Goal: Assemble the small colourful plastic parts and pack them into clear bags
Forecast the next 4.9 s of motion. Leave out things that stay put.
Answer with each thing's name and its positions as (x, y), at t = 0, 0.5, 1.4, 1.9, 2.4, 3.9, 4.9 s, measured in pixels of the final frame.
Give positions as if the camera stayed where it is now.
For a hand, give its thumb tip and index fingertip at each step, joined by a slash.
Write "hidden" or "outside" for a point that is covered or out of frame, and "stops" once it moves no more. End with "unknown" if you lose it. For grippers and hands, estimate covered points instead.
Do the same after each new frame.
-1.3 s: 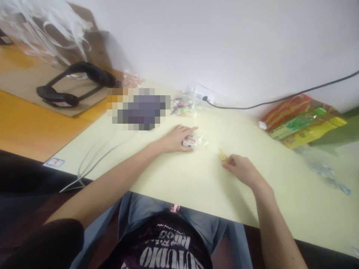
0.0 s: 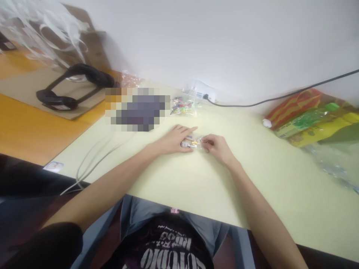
clear bag of colourful parts: (192, 143) (193, 141) (195, 142) (189, 149) (188, 147) (187, 149) (186, 145)
left hand: (193, 151)/(198, 129) (192, 151)/(198, 129) (198, 154)/(200, 130) (193, 132)/(195, 128) (193, 130)/(190, 134) (189, 128)/(188, 131) (187, 123)/(185, 126)
right hand: (205, 144)/(201, 145) (203, 141)/(198, 138) (196, 147)/(196, 142) (204, 142)/(205, 144) (206, 142)/(208, 143) (206, 140)/(213, 131) (201, 143)/(201, 144)

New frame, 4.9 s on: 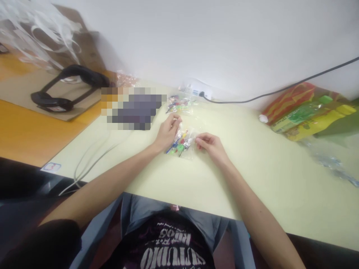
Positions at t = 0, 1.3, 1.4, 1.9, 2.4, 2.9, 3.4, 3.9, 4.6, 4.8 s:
clear bag of colourful parts: (182, 142) (183, 142) (183, 141) (184, 142) (183, 141) (184, 140) (185, 142) (184, 142) (187, 150) (188, 149)
left hand: (182, 120)/(180, 123) (183, 121)/(182, 124) (183, 122)/(182, 124) (182, 120)/(181, 123) (181, 119)/(179, 122) (179, 117)/(178, 121) (182, 121)/(180, 124) (182, 121)/(180, 123) (188, 128)/(185, 131) (188, 128)/(188, 127)
right hand: (196, 140)/(197, 140) (193, 142)/(194, 146) (194, 143)/(195, 146) (197, 143)/(198, 145) (196, 139)/(197, 142) (193, 145)/(195, 141) (194, 141)/(197, 142) (196, 139)/(198, 143) (203, 134)/(202, 133) (205, 134)/(201, 133)

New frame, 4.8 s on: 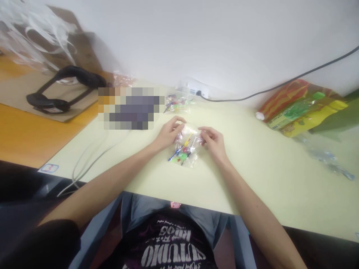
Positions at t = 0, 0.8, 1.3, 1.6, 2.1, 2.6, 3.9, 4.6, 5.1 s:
right hand: (202, 132)/(199, 131) (205, 135)/(198, 134) (200, 134)/(199, 137) (198, 134)/(199, 138) (198, 133)/(200, 137) (199, 133)/(201, 136) (199, 133)/(201, 135) (200, 133)/(201, 136) (195, 134)/(196, 139)

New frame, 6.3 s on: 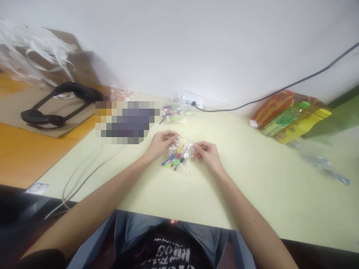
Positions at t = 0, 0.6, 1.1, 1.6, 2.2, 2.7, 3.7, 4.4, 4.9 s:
clear bag of colourful parts: (179, 155) (190, 139) (189, 136) (219, 123) (228, 122) stops
clear plastic bag: hidden hidden hidden (170, 108) (174, 116) (174, 122) (185, 145) (189, 142) (194, 143)
bunch of colourful plastic parts: hidden hidden hidden hidden hidden hidden (178, 147) (185, 142) (195, 152)
left hand: (180, 137)/(179, 137) (185, 152)/(186, 135) (179, 146)/(187, 136) (176, 142)/(185, 134) (177, 134)/(180, 129) (176, 138)/(177, 129) (181, 152)/(184, 136) (178, 145)/(189, 137) (184, 135)/(186, 129)
right hand: (193, 145)/(194, 149) (201, 141)/(204, 144) (200, 138)/(205, 136) (229, 130)/(229, 131) (235, 136)/(243, 129) (232, 140)/(234, 134) (203, 148)/(199, 145) (207, 149)/(200, 149) (205, 141)/(200, 138)

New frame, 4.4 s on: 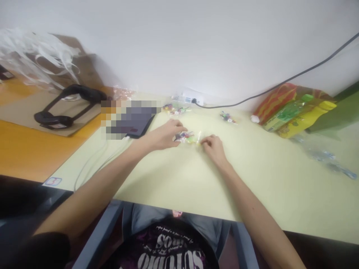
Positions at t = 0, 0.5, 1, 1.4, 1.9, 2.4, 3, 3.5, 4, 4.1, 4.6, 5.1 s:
clear plastic bag: (189, 137) (193, 138) (188, 131) (185, 126) (186, 126) (183, 122) (181, 120) (177, 122) (177, 121) (177, 121) (178, 124) (180, 125)
bunch of colourful plastic parts: (185, 137) (195, 147) (195, 151) stops
left hand: (178, 141)/(188, 133) (183, 131)/(185, 125) unknown
right hand: (207, 144)/(200, 145) (205, 136)/(200, 134) (202, 137)/(194, 138) (206, 134)/(200, 134) (197, 131)/(197, 132) (198, 125)/(199, 127) (191, 125)/(191, 128) (191, 127)/(192, 130) (189, 123)/(190, 127) (189, 124)/(189, 128) (187, 125)/(189, 126) (196, 147)/(195, 137)

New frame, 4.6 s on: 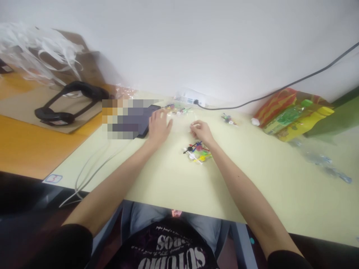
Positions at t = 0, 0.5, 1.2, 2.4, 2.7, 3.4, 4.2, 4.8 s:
white plastic part: (195, 158) (195, 158) (195, 158) (196, 154) (194, 153) (192, 145) (191, 154) (190, 155)
left hand: (174, 121)/(173, 116) (181, 139)/(183, 130) (193, 152)/(197, 150) (189, 153)/(191, 147) (186, 149)/(187, 144) (187, 141)/(187, 141) (189, 142)/(190, 142) (190, 148)/(194, 150)
right hand: (190, 126)/(192, 127) (199, 148)/(197, 138) (190, 165)/(189, 149) (202, 154)/(199, 149) (202, 151)/(202, 143) (205, 144)/(202, 152) (201, 147)/(200, 151) (196, 154)/(194, 155)

